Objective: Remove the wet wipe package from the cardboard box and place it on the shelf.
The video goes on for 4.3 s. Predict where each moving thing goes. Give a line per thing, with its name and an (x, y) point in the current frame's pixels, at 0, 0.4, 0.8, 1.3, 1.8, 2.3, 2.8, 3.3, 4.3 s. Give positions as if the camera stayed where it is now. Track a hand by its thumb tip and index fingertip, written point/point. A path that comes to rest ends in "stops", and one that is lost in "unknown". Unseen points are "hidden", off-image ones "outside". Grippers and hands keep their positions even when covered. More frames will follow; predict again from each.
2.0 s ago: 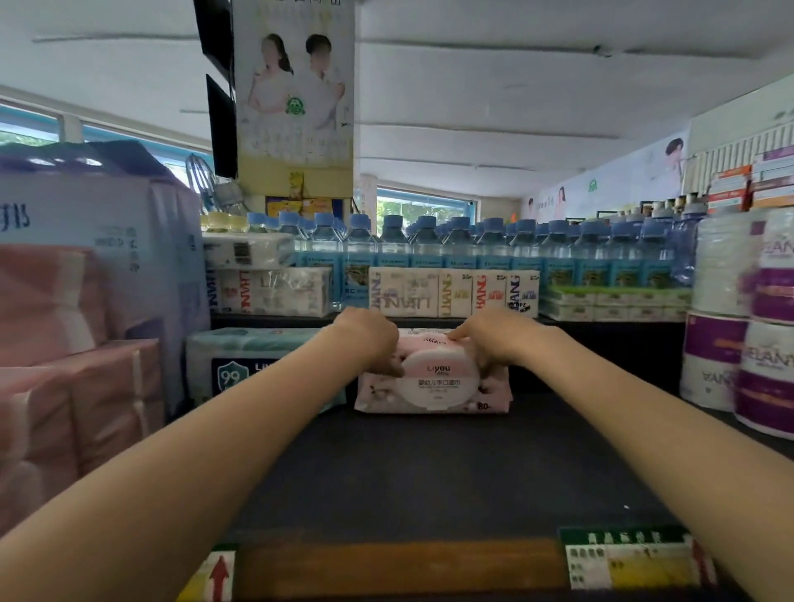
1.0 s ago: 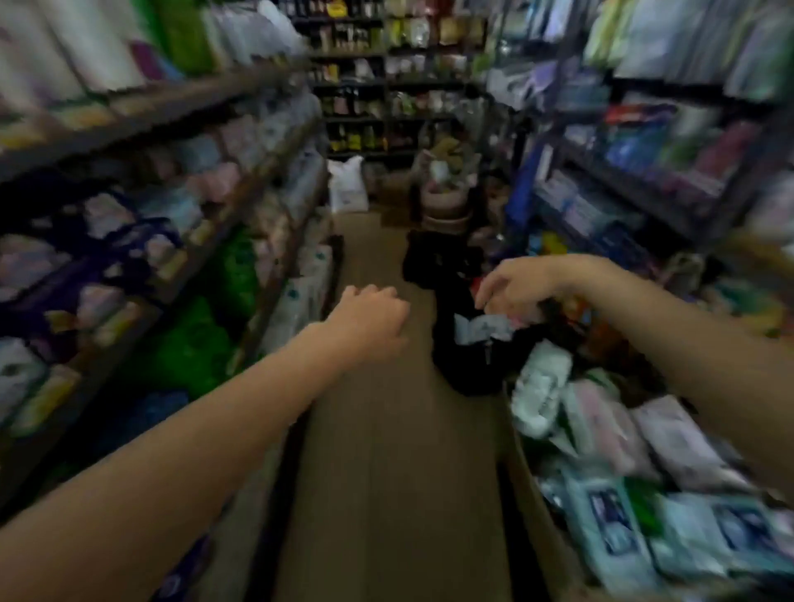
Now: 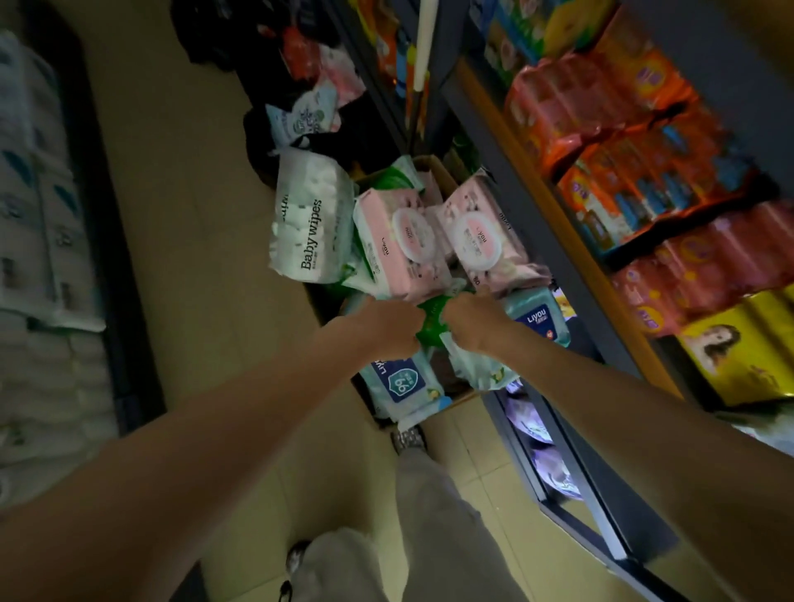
teal Liyou wet wipe pack: (511, 335) (463, 312) hidden hidden hidden hidden hidden hidden hidden
left hand: (417, 331)/(414, 321) (463, 267)/(419, 293) unknown
right hand: (459, 320)/(449, 317) (439, 236)/(453, 240) unknown

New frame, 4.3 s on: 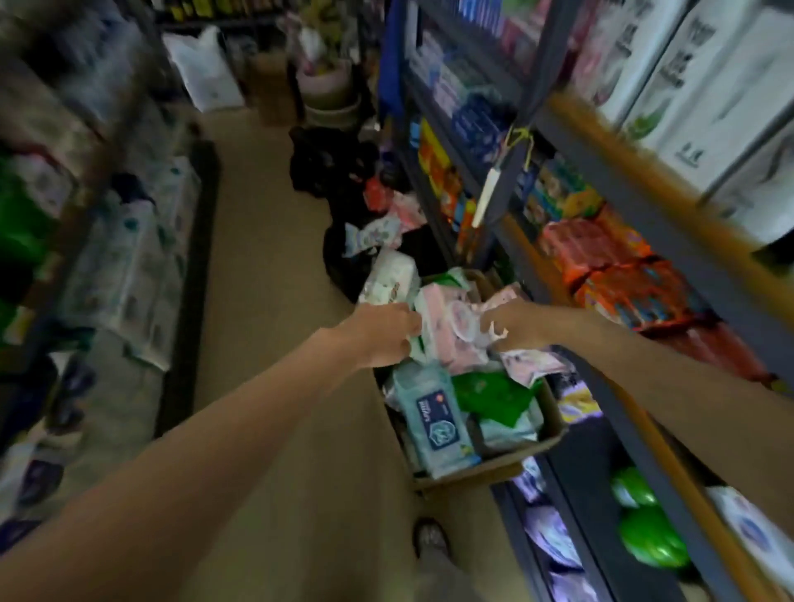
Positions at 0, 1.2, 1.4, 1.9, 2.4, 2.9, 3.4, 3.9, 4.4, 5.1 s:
pink wet wipe pack with round lid: (452, 326) (457, 314) (465, 272) (206, 70) hidden hidden hidden hidden hidden hidden
left hand: (406, 335)/(418, 322) (421, 312)/(425, 297) (423, 273)/(425, 244) (207, 158)/(108, 30) unknown
right hand: (488, 345)/(484, 328) (441, 313)/(469, 281) (452, 278)/(475, 234) (186, 129)/outside unknown

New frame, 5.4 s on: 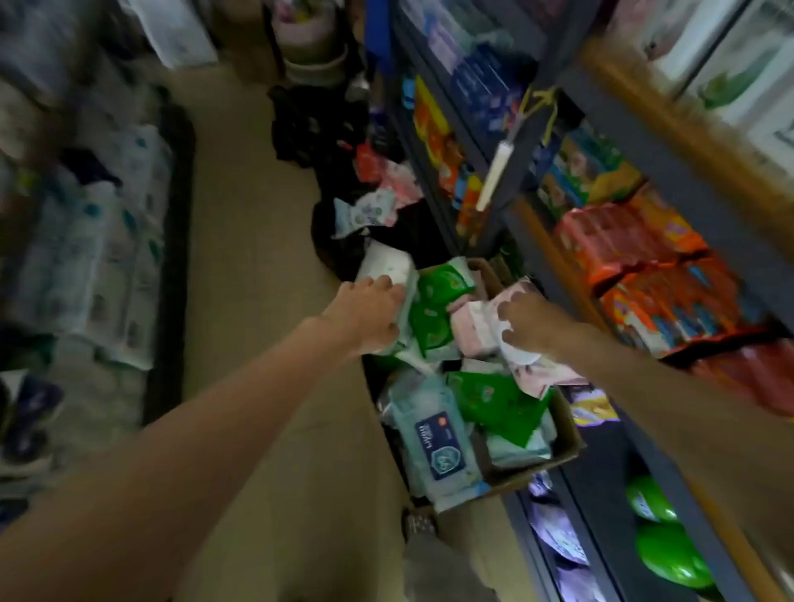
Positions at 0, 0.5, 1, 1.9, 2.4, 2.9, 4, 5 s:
pink wet wipe pack with round lid: (524, 341) (536, 320) (508, 315) hidden hidden hidden hidden hidden
white Baby wipes bag: (387, 276) (387, 276) (387, 276) hidden hidden hidden hidden (384, 291)
left hand: (395, 321)/(400, 290) (461, 331)/(466, 309) (457, 303)/(460, 280) unknown
right hand: (499, 329)/(501, 315) (510, 335)/(503, 305) (491, 321)/(505, 282) unknown

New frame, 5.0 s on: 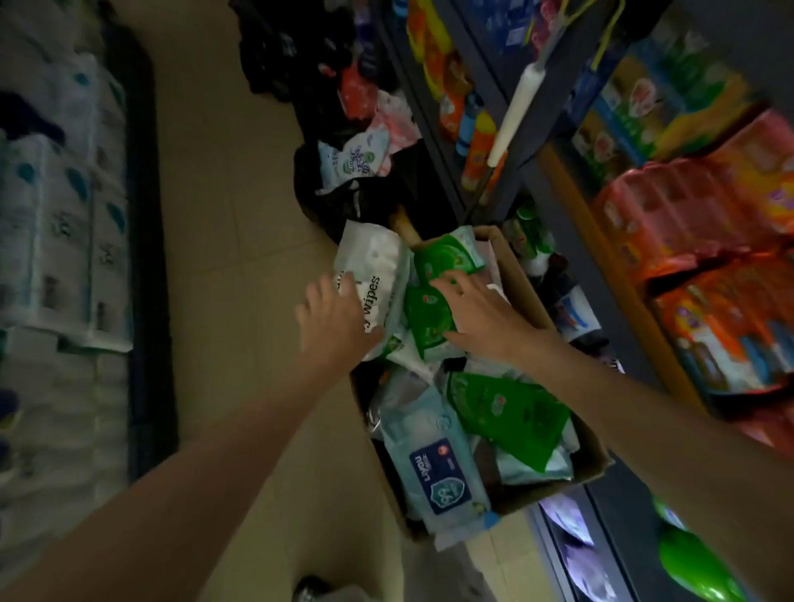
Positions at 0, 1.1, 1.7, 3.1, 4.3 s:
white Baby wipes bag: (370, 285) (360, 299) hidden hidden hidden
left hand: (381, 325)/(348, 275) (354, 295)/(349, 300) unknown
right hand: (441, 329)/(432, 279) (355, 288)/(347, 282) unknown

